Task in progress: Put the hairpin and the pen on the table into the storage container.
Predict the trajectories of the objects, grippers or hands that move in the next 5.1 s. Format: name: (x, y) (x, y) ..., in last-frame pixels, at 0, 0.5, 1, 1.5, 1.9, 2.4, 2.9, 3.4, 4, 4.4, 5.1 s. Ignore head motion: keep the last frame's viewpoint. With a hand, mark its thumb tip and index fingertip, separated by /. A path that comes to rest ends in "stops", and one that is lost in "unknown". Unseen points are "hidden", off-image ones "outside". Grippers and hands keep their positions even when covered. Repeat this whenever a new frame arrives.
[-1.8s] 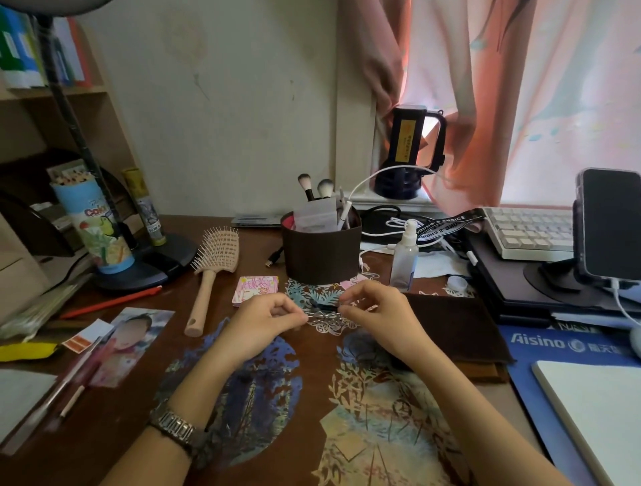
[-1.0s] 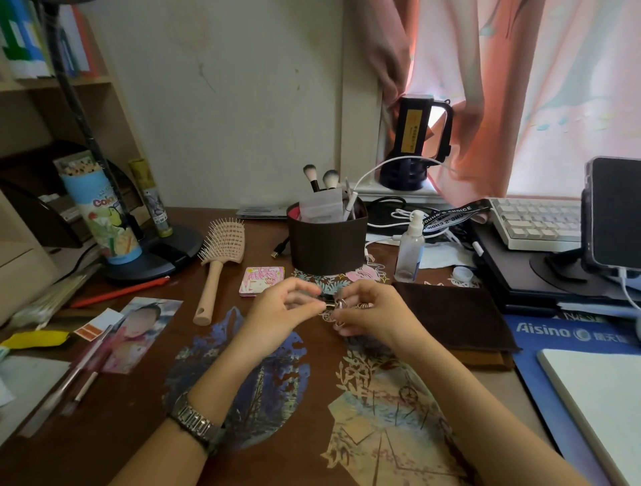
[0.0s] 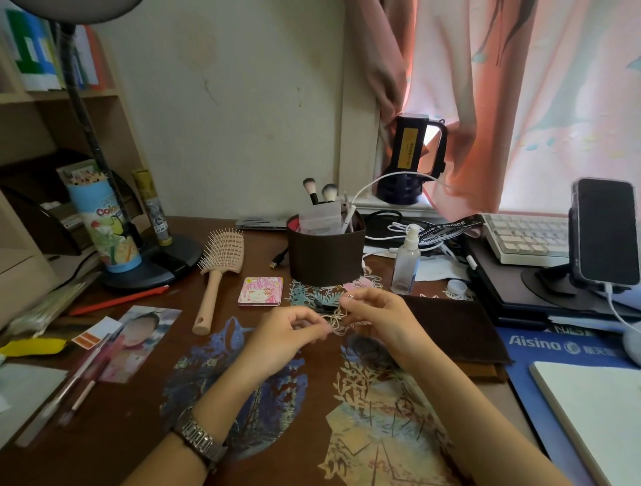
heart-shaped metal hair clip: (338, 319) (339, 319) (359, 268) (352, 218) (345, 240) stops
silver X-shaped hairpin: hidden hidden (327, 316) (327, 316) (327, 316) (327, 316) (327, 316) (315, 316) (311, 297) (315, 311) (320, 309)
left hand: (330, 326)/(331, 329) (328, 326)/(330, 330) (319, 320)/(316, 318) (314, 324)/(312, 320) (313, 325)/(312, 320) (313, 326)/(312, 318) (308, 325)/(308, 319) (304, 324)/(304, 318) (319, 321)/(311, 320) stops
right hand: (339, 301)/(338, 301) (346, 303)/(346, 303) (359, 256)/(363, 260) (358, 202)/(360, 201) (346, 225)/(348, 224) (346, 233)/(347, 229) (328, 277)/(326, 268) (321, 319)/(318, 311) (308, 305)/(315, 298) (309, 301)/(313, 292) (320, 298)/(323, 297)

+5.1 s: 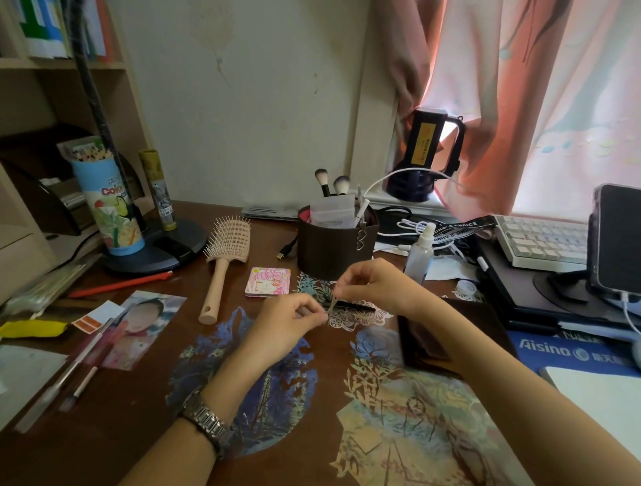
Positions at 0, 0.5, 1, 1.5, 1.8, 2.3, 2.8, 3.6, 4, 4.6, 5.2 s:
silver X-shaped hairpin: (332, 304) (359, 236) (351, 223) (346, 240) stops
long black hair clip: (354, 306) (354, 306) (354, 306) (354, 306) (354, 306) (354, 306) (330, 299) (322, 294) stops
left hand: (326, 313)/(326, 314) (325, 314)/(323, 312) (324, 311)/(322, 309) (324, 310)/(323, 307) (324, 311)/(323, 307) (319, 311)/(319, 308) (319, 313)/(318, 309) (325, 310)/(316, 306) stops
right hand: (332, 292)/(335, 292) (365, 222)/(368, 222) (356, 208)/(358, 207) (347, 223)/(351, 220) (345, 227)/(347, 220) (337, 276)/(335, 261) (329, 299)/(325, 292) (327, 287)/(334, 273) (331, 285)/(326, 280) stops

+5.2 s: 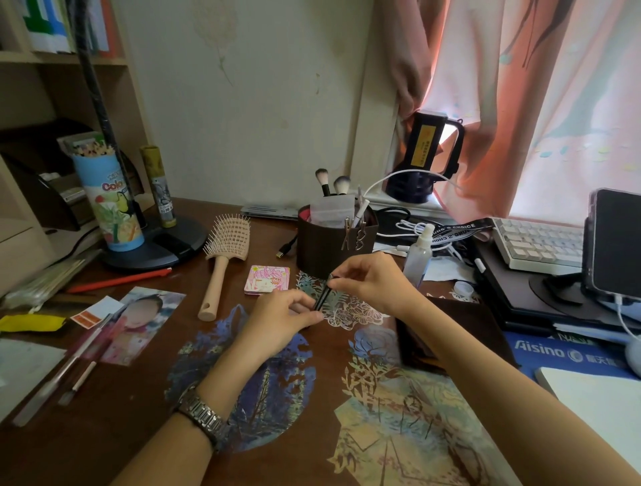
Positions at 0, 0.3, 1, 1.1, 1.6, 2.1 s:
long black hair clip: (324, 296) (337, 266) (341, 209) (341, 211) (334, 223) (333, 222)
right hand: (329, 282)/(329, 278) (347, 247)/(349, 243) (348, 188)/(350, 181) (345, 192)/(347, 187) (335, 214)/(335, 210) (332, 224)/(334, 219)

